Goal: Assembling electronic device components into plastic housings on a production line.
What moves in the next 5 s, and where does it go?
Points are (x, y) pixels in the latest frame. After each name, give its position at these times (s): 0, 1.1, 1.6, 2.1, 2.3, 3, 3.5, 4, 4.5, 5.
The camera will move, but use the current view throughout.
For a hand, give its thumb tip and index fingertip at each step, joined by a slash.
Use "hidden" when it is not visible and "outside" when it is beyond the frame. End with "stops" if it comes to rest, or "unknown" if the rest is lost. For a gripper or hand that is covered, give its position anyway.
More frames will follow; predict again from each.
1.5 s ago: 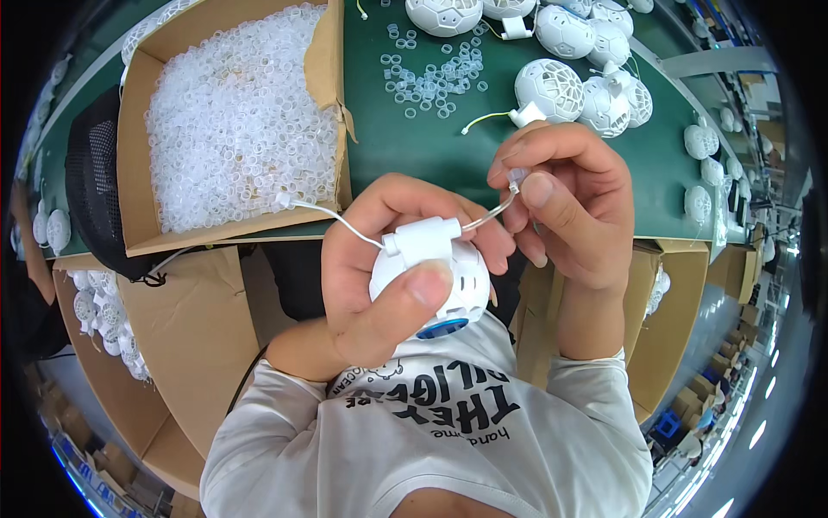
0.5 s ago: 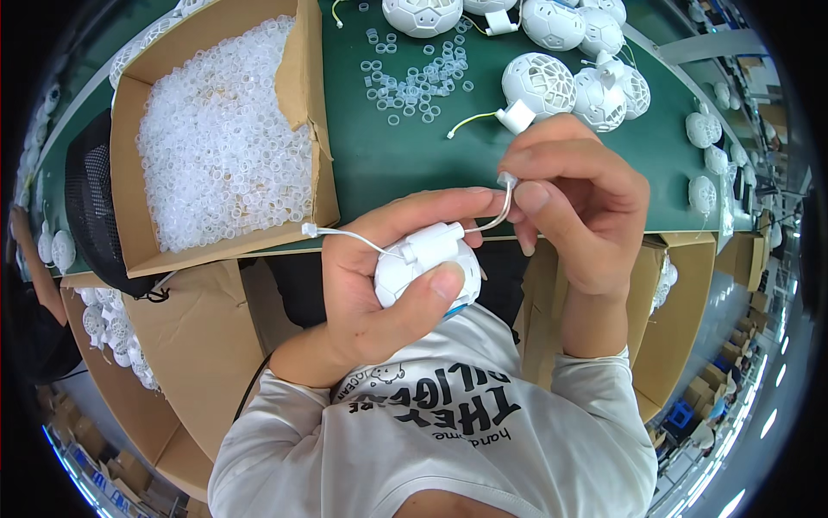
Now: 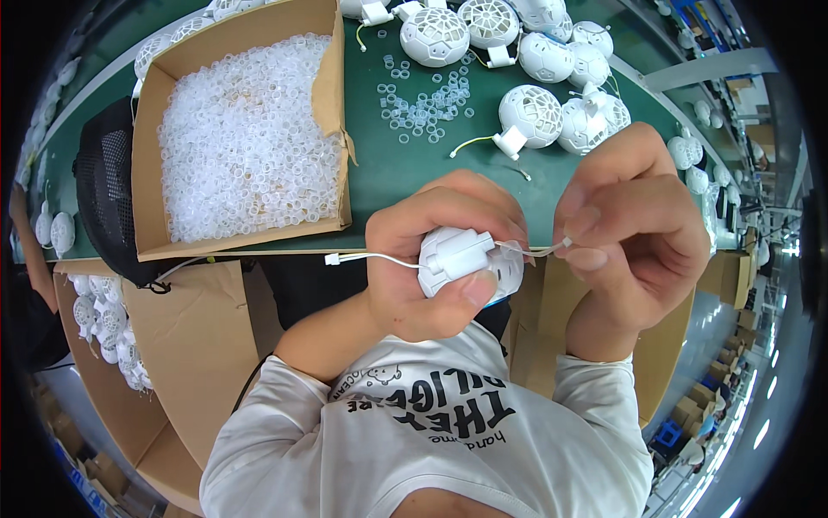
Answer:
white ball-shaped housing with wires: (470, 265) (451, 258) (453, 270) (605, 174) (677, 165) stops
white ball-shaped housing with wires: (615, 117) (615, 117) (615, 117) (615, 117) (615, 117) (618, 105) (541, 211) (492, 261) (489, 274) (484, 289)
left hand: (488, 289)/(509, 230) (485, 256)/(478, 218) (480, 271)/(475, 229) (615, 247)/(589, 158) (602, 239)/(597, 159) (595, 254)/(599, 181) (598, 255)/(563, 141) (526, 294)/(507, 184) (522, 295)/(516, 228) (533, 302)/(538, 245)
right hand: (565, 253)/(580, 234) (532, 232)/(564, 217) (534, 244)/(567, 230) (707, 171)/(708, 166) (729, 174)/(728, 170) (671, 96)/(665, 103) (662, 226)/(640, 196) (563, 186)/(568, 180) (584, 199)/(596, 182) (689, 176)/(651, 153)

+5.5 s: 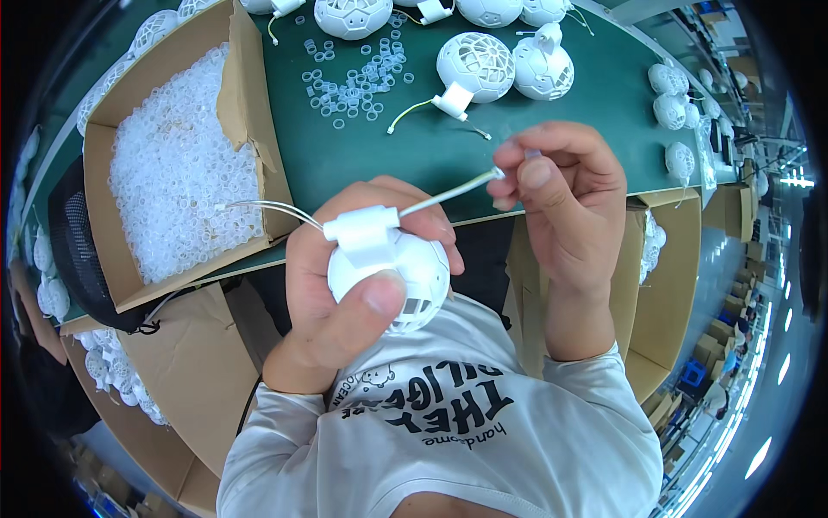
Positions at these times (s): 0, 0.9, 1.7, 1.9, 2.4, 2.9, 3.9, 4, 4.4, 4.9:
white ball-shaped housing with wires: (389, 278) (423, 272) (409, 286) (401, 288) (386, 283) (379, 287) (359, 284) (348, 297) (324, 327) (315, 308)
small clear plastic ring: (532, 157) (489, 219) (426, 284) (411, 286) (393, 285) hidden hidden hidden hidden hidden
left hand: (394, 284)/(432, 216) (454, 295)/(445, 222) (428, 298)/(403, 256) (420, 298)/(399, 260) (394, 313)/(387, 259) (379, 297)/(378, 263) (372, 317)/(355, 259) (365, 327)/(348, 260) (326, 372)/(323, 307) (302, 318)/(317, 258)
right hand: (522, 171)/(510, 129) (504, 232)/(513, 182) (402, 299)/(437, 248) (401, 305)/(436, 254) (403, 304)/(432, 253) (398, 315)/(429, 263) (405, 208)/(413, 157) (389, 160)/(374, 132) (320, 166)/(287, 153) (387, 100)/(363, 84)

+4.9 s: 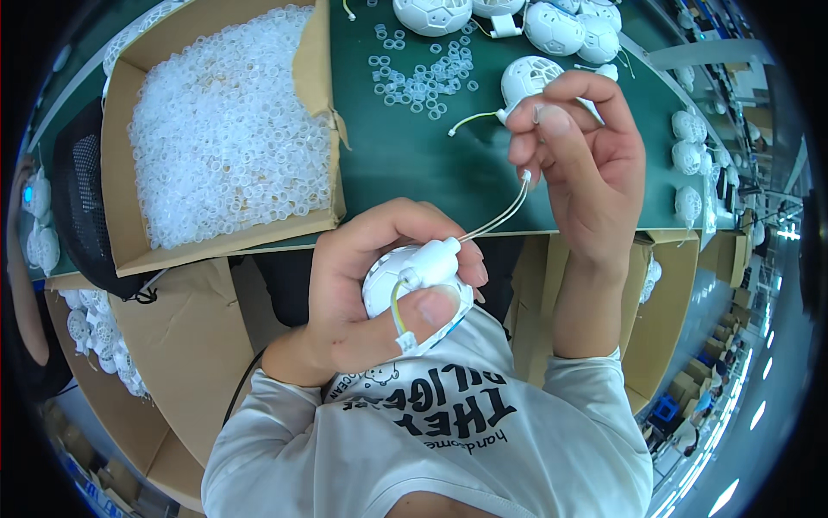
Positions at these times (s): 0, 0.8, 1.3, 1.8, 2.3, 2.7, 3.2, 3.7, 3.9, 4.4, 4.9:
white ball-shaped housing with wires: (415, 294) (420, 290) (445, 285) (470, 246) (453, 277) (471, 271) (650, 176) (678, 155) stops
white ball-shaped housing with wires: (593, 93) (593, 93) (593, 93) (593, 93) (593, 93) (593, 93) (593, 93) (609, 101) (594, 201) (470, 267) (478, 293)
small clear plastic ring: (538, 114) (579, 183) (558, 225) (528, 259) hidden hidden hidden hidden hidden hidden hidden
left hand: (444, 303)/(459, 241) (488, 271)/(495, 221) (497, 276)/(509, 227) (527, 282)/(507, 208) (502, 291)/(487, 258) (546, 306)/(512, 202) (609, 315)/(636, 181) (603, 314)/(622, 190) (604, 304)/(603, 164) (539, 309)/(517, 190) (524, 319)/(511, 233)
right hand: (556, 108)/(530, 84) (601, 176)/(558, 166) (594, 233)/(574, 201) (581, 304)/(594, 240) (537, 334)/(565, 267) (573, 329)/(596, 192) (679, 183)/(697, 160) (627, 124)/(678, 70) (595, 218)/(709, 136) (558, 288)/(568, 256) (496, 325)/(523, 270)

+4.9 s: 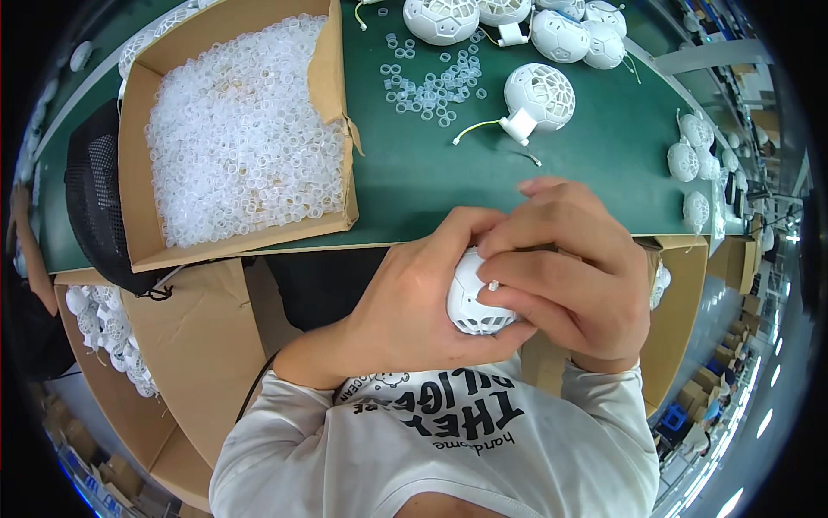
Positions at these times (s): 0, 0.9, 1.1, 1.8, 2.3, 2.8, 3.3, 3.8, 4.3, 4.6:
white ball-shaped housing with wires: (484, 293) (451, 312) (447, 289) (443, 258) (452, 250) (452, 259) (485, 256) (472, 279) (463, 294) (437, 281)
small clear plastic ring: hidden hidden (382, 45) (568, 155) (586, 183) (594, 198) (553, 235) (515, 259) (472, 284) hidden
left hand: (525, 313)/(513, 231) (455, 368)/(476, 282) (456, 330)/(471, 249) (502, 251)/(480, 185) (512, 247)/(502, 188) (517, 258)/(505, 200) (525, 281)/(513, 208) (503, 286)/(497, 248) (471, 298)/(477, 251) (453, 299)/(468, 243)
right hand: (498, 313)/(523, 264) (368, 76)/(369, 62) (398, 49)/(412, 44) (576, 152)/(565, 138) (577, 200)/(596, 167) (570, 217)/(589, 181) (570, 263)/(599, 200) (506, 317)/(549, 262) (493, 331)/(530, 263) (593, 230)/(554, 164)

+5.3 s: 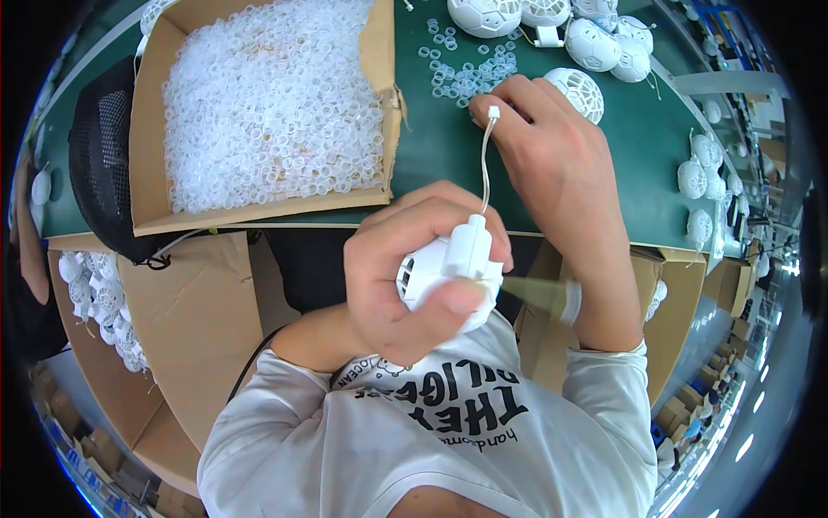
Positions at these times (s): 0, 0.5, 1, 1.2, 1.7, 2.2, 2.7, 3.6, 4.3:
white ball-shaped housing with wires: (446, 281) (475, 278) (488, 237) (492, 234) (515, 254) (521, 255) (513, 235) (571, 237) (521, 261)
small clear plastic ring: hidden hidden (536, 89) (588, 123) (613, 156) (622, 170) (607, 155) (628, 209) hidden
left hand: (493, 310)/(489, 238) (511, 310)/(514, 235) (509, 229)/(521, 194) (518, 226)/(516, 199) (531, 251)/(542, 216) (538, 254)/(549, 224) (538, 233)/(538, 205) (571, 249)/(564, 190) (549, 280)/(541, 217)
right hand: (506, 133)/(491, 115) (506, 128)/(503, 114) (553, 115)/(548, 83) (600, 129)/(586, 101) (626, 161)/(602, 134) (638, 174)/(611, 148) (617, 157)/(602, 138) (628, 216)/(633, 188) (573, 281)/(600, 234)

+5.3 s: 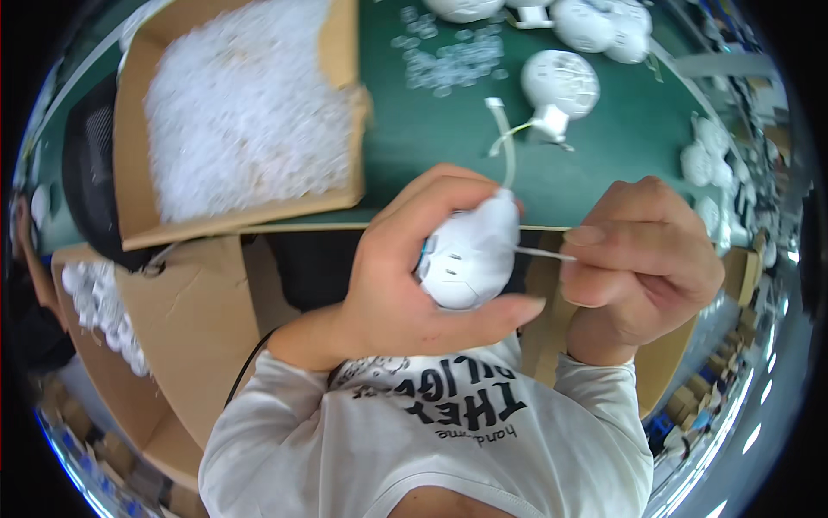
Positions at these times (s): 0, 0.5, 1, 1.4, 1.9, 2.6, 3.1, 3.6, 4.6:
white ball-shaped housing with wires: (466, 259) (681, 144) stops
white ball-shaped housing with wires: (560, 84) (560, 84) (577, 96) (456, 232) (468, 286) (447, 231) (454, 232) (458, 250) (474, 267)
small clear plastic ring: hidden hidden (473, 181) (473, 181) (473, 181) (606, 170) (608, 178) (565, 212) hidden
left hand: (516, 303)/(505, 194) (583, 257)/(594, 161) (477, 311)/(475, 249) (538, 313)/(474, 124) (538, 335)/(539, 228) (510, 246)/(475, 147) (515, 243)/(488, 155) (530, 284)/(507, 180) (518, 304)/(504, 243)
right hand: (560, 273)/(584, 234) (744, 165)/(760, 150) (597, 138)/(617, 68) (532, 280)/(558, 166) (667, 199)/(666, 188) (619, 167)/(601, 152) (625, 188)/(615, 160) (580, 215)/(601, 190) (624, 280)/(590, 202)

